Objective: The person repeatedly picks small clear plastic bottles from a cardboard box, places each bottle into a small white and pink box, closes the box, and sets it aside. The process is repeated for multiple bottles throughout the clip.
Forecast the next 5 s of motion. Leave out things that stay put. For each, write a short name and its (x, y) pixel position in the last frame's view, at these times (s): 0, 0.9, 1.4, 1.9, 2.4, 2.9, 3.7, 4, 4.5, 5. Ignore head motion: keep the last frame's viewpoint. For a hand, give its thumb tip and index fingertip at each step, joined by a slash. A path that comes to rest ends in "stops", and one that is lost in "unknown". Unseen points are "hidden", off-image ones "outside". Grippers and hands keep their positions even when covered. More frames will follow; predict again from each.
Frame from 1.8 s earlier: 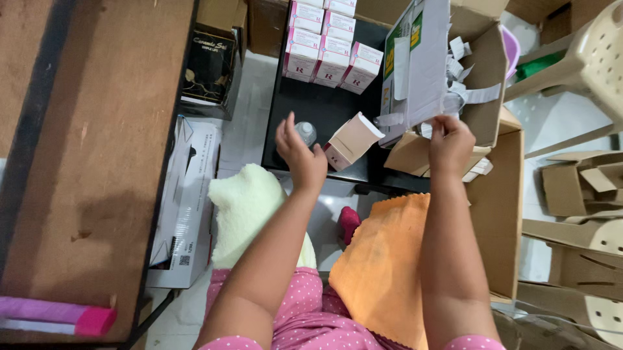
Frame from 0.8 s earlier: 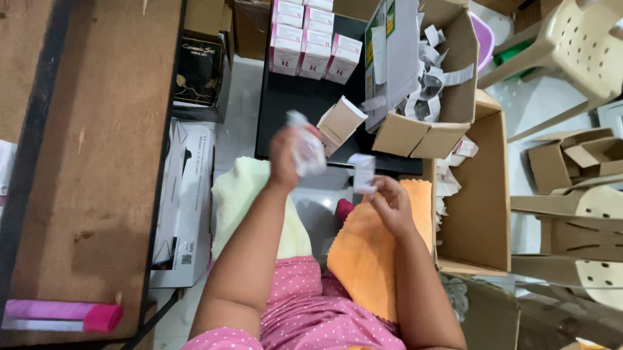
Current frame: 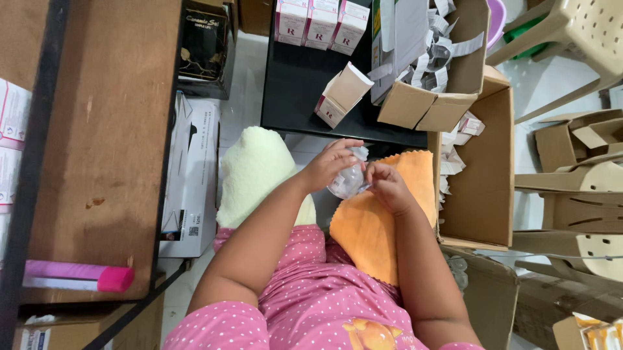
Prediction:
small clear plastic bottle: (348, 176) (352, 159) (357, 146) (379, 153) (369, 163) (361, 142) (351, 95) (350, 93) (353, 99) (350, 108)
folded white paper leaflet: (361, 183) (355, 172) (357, 154) (373, 165) (365, 173) (356, 148) hidden hidden hidden hidden
small white and pink medicine box: (342, 95) (342, 95) (342, 95) (342, 95) (347, 107) (348, 110) (345, 96) (344, 95) (349, 98) (353, 106)
left hand: (353, 159)/(362, 166) (354, 146)/(359, 144) (361, 167)/(345, 129) (365, 189)/(374, 145) (339, 133)/(335, 104) (347, 131)/(333, 102) (337, 136)/(333, 102) (338, 132)/(334, 99) stops
right hand: (372, 185)/(372, 182) (368, 167)/(369, 161) (374, 154)/(368, 150) (371, 161)/(370, 149) (367, 175)/(371, 154) (371, 152)/(370, 133) (340, 103)/(364, 87) (339, 105)/(360, 85) (339, 110)/(367, 96) (358, 117)/(364, 95)

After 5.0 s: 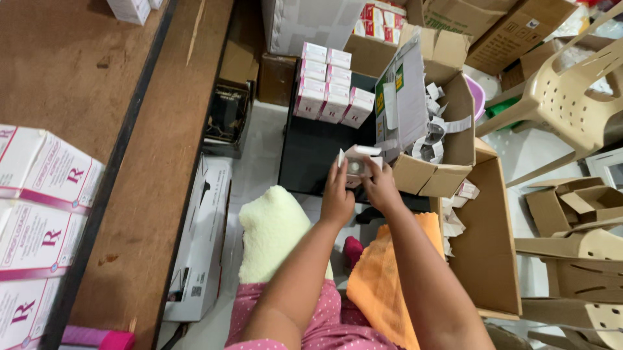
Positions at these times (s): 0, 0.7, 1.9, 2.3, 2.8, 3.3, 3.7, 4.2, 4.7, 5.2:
small white and pink medicine box: (358, 166) (348, 172) (345, 133) (347, 105) (341, 80) (345, 65) (336, 92) stops
left hand: (345, 190)/(345, 160) (344, 189)/(332, 160) (339, 181)/(312, 160) (346, 174)/(318, 151) (344, 177)/(318, 155) (343, 180)/(319, 158) (343, 188)/(318, 167) (358, 209)/(339, 183) (408, 248)/(404, 220) (465, 294)/(462, 278)
right hand: (363, 174)/(367, 156) (360, 169)/(360, 158) (349, 141)/(352, 134) (357, 119)/(369, 76) (353, 72)/(354, 53) (354, 68)/(355, 36) (358, 144)/(368, 121) (399, 187)/(402, 178) (462, 254)/(470, 252) (430, 346)/(429, 345)

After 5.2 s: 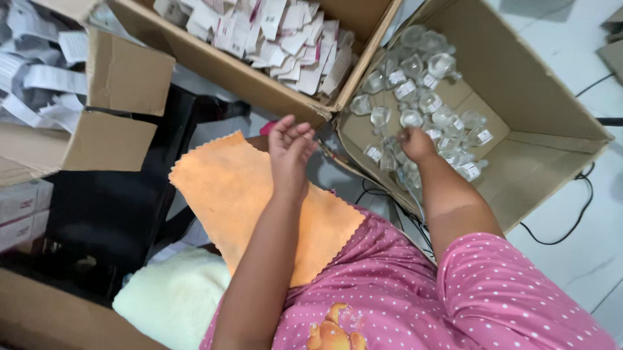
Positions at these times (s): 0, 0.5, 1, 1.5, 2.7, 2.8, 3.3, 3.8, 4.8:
small clear plastic bottle: hidden hidden (355, 123) (346, 115) (174, 64) (172, 63) (180, 94) (43, 264) (65, 276)
small white and pink medicine box: hidden hidden hidden hidden outside outside outside outside (138, 177)
left hand: (305, 133)/(291, 115) (322, 112)/(310, 96) (313, 109)/(303, 97) (321, 111)/(312, 97) (279, 90)/(241, 73) (275, 87)/(238, 75) (287, 92)/(252, 70) (136, 199)/(92, 216) (112, 230)/(85, 247)
right hand: (401, 136)/(402, 133) (357, 136)/(363, 123) (347, 133)/(363, 120) (342, 125)/(350, 104) (263, 3)/outside (263, 0)/outside (290, 3)/outside outside (156, 166)/(153, 154)

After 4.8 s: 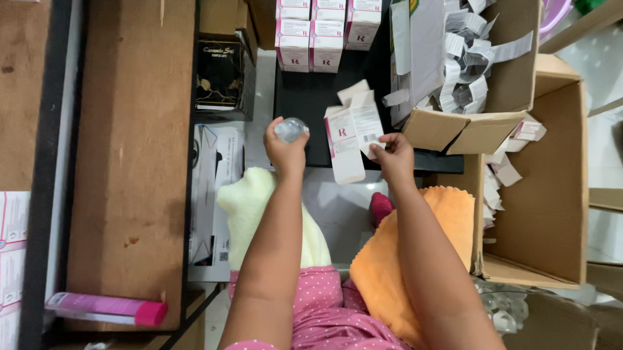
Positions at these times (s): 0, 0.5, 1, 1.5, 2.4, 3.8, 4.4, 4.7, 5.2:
small clear plastic bottle: (290, 130) (298, 127) (312, 109) stops
small white and pink medicine box: (352, 131) (358, 122) (356, 134) (344, 146) (329, 139) (335, 139) (331, 161) (346, 152) (339, 153)
left hand: (305, 132)/(280, 117) (311, 132)/(286, 114) (354, 167)/(325, 119) (335, 154)/(339, 115) (302, 132)/(344, 122) (325, 152)/(333, 121) (318, 171)/(334, 143) (328, 151)/(351, 136) (328, 155)/(339, 144)
right hand: (372, 143)/(380, 137) (385, 136)/(393, 129) (381, 142)/(380, 130) (373, 157)/(369, 144) (352, 161)/(352, 121) (332, 186)/(334, 152) (348, 210)/(345, 173) (364, 182)/(360, 161) (342, 192)/(343, 166)

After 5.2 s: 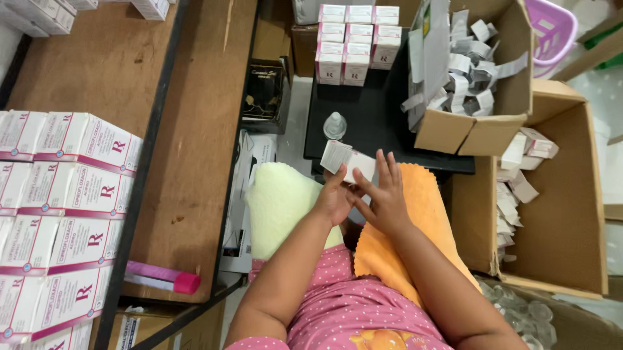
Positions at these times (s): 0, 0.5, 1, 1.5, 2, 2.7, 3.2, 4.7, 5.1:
small clear plastic bottle: (335, 125) (335, 125) (335, 125) (335, 125) (335, 125) (335, 125) (335, 125) (340, 149) (356, 151)
small white and pink medicine box: (349, 163) (350, 163) (372, 173) (388, 158) (380, 114) stops
folded white paper leaflet: hidden hidden hidden hidden hidden (459, 66) (525, 35) (368, 102) (349, 139)
left hand: (340, 165)/(348, 158) (367, 186)/(329, 153) (380, 202)/(360, 161) (377, 194)/(351, 156) (363, 186)/(345, 168) (357, 182)/(346, 170) (355, 181)/(343, 169) (360, 164)/(331, 147) (374, 172)/(345, 145)
right hand: (352, 198)/(354, 173) (382, 186)/(387, 170) (377, 197)/(378, 156) (378, 186)/(397, 151) (358, 133)/(395, 111) (459, 63)/(468, 55) (513, 42)/(507, 40) (373, 124)/(379, 124) (374, 147)/(364, 134)

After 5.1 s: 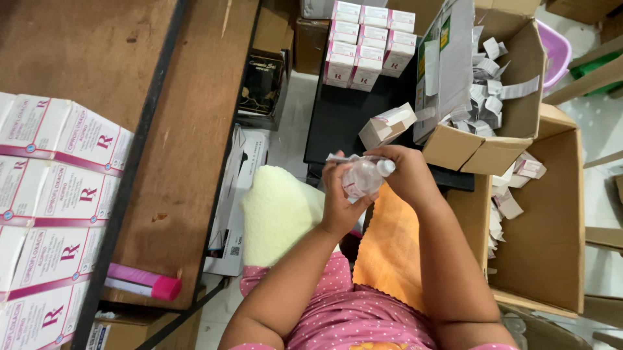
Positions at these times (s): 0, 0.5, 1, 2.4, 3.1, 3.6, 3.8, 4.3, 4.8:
small clear plastic bottle: (364, 178) (348, 170) (364, 175) (400, 161) (354, 140) (357, 138) (358, 140) (362, 143) (364, 145)
small white and pink medicine box: (386, 126) (386, 126) (386, 126) (373, 127) (344, 143) (348, 140) (348, 138) (352, 141) (354, 141)
folded white paper leaflet: (352, 158) (369, 174) (357, 177) (395, 164) (351, 149) (354, 147) hidden hidden hidden
left hand: (377, 195)/(349, 165) (360, 182)/(330, 163) (359, 192)/(357, 180) (370, 152)/(367, 125) (350, 162)/(337, 137) (350, 158)/(337, 141) (352, 161)/(340, 142) (356, 161)/(346, 138) (355, 161)/(349, 140)
right hand: (378, 169)/(369, 154) (367, 177)/(371, 159) (365, 189)/(368, 173) (391, 171)/(411, 158) (348, 155)/(363, 128) (347, 153)/(370, 122) (349, 153)/(364, 123) (354, 157)/(364, 129) (356, 160)/(368, 134)

